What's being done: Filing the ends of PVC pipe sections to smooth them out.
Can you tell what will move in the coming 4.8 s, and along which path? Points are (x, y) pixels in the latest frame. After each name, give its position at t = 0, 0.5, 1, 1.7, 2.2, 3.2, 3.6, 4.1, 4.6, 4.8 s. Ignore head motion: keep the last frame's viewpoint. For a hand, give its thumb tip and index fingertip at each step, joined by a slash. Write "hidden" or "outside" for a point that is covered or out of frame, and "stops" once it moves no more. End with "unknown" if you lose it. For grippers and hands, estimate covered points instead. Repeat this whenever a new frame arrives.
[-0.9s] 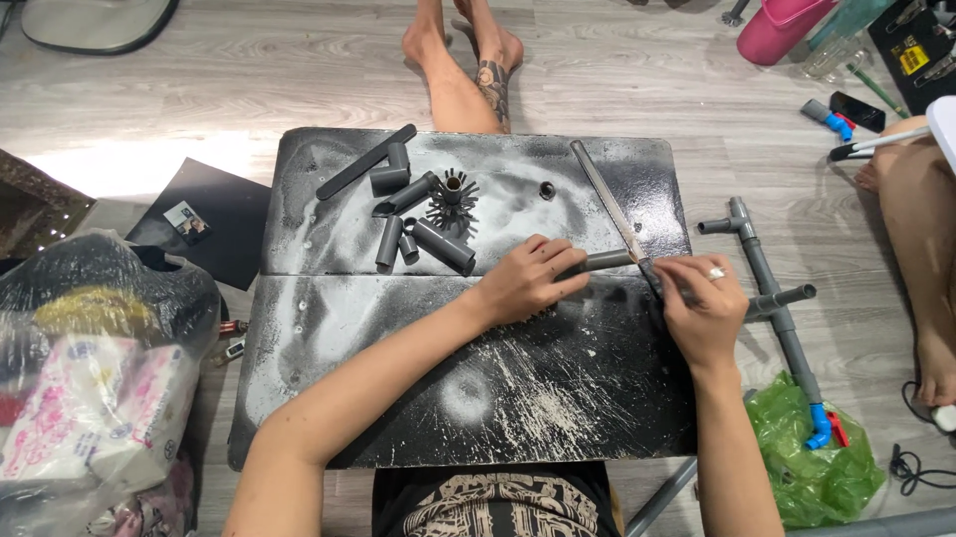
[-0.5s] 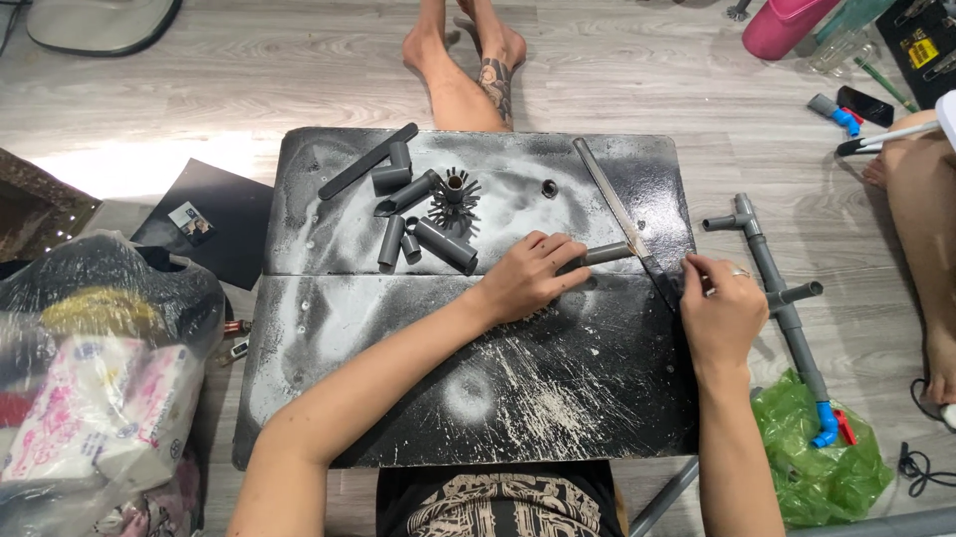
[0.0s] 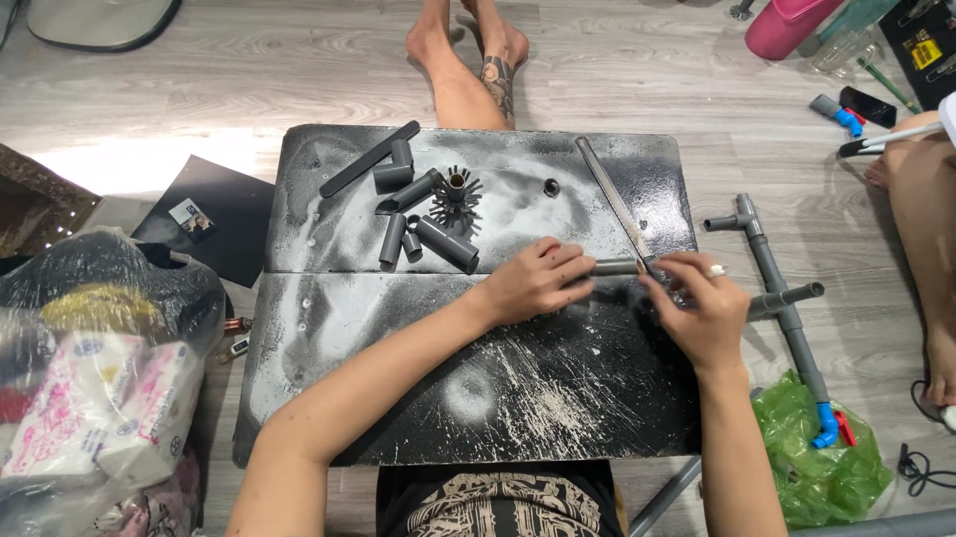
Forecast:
gray PVC pipe section: (603, 267) (610, 280) (607, 272) (588, 248) (603, 264) (612, 281) (612, 280) (603, 262) (597, 253) (596, 254)
left hand: (575, 291)/(589, 281) (578, 303)/(580, 296) (577, 293)/(582, 286) (568, 270)/(568, 266) (577, 284)/(594, 268) (583, 294)/(595, 279) (582, 293)/(595, 276) (582, 288)/(586, 263) (574, 278)/(583, 255) (574, 279)/(581, 255)
right hand: (645, 276)/(658, 264) (635, 296)/(631, 287) (643, 288)/(643, 277) (717, 262)/(724, 271) (646, 276)/(661, 259) (631, 295)/(635, 284) (646, 290)/(653, 281) (672, 273)/(668, 272) (673, 259)/(676, 263) (674, 260)/(674, 256)

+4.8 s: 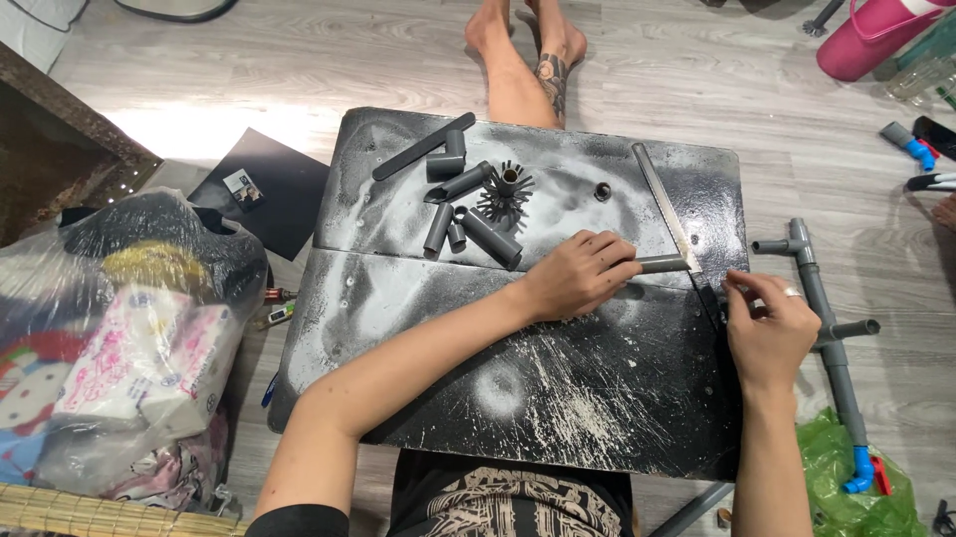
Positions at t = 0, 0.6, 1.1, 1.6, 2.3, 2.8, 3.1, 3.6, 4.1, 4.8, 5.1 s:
gray PVC pipe section: (650, 264) (658, 272) (669, 291) (675, 308) (663, 312) (664, 309) (666, 296) (654, 271) (657, 291) (655, 313) (656, 308)
left hand: (623, 287)/(635, 263) (627, 287)/(642, 273) (630, 303)/(653, 284) (629, 314)/(668, 305) (624, 311)/(643, 291) (628, 303)/(639, 286) (627, 295)/(645, 274) (614, 289)/(634, 252) (624, 288)/(637, 261) (623, 294)/(640, 282) (624, 295)/(638, 279)
right hand: (731, 278)/(731, 274) (761, 280)/(756, 291) (703, 310)/(719, 300) (680, 323)/(689, 308) (675, 325)/(674, 317) (682, 324)/(689, 310) (708, 311)/(711, 302) (812, 299)/(810, 298) (710, 296)/(708, 272) (692, 329)/(691, 317) (695, 320)/(692, 311)

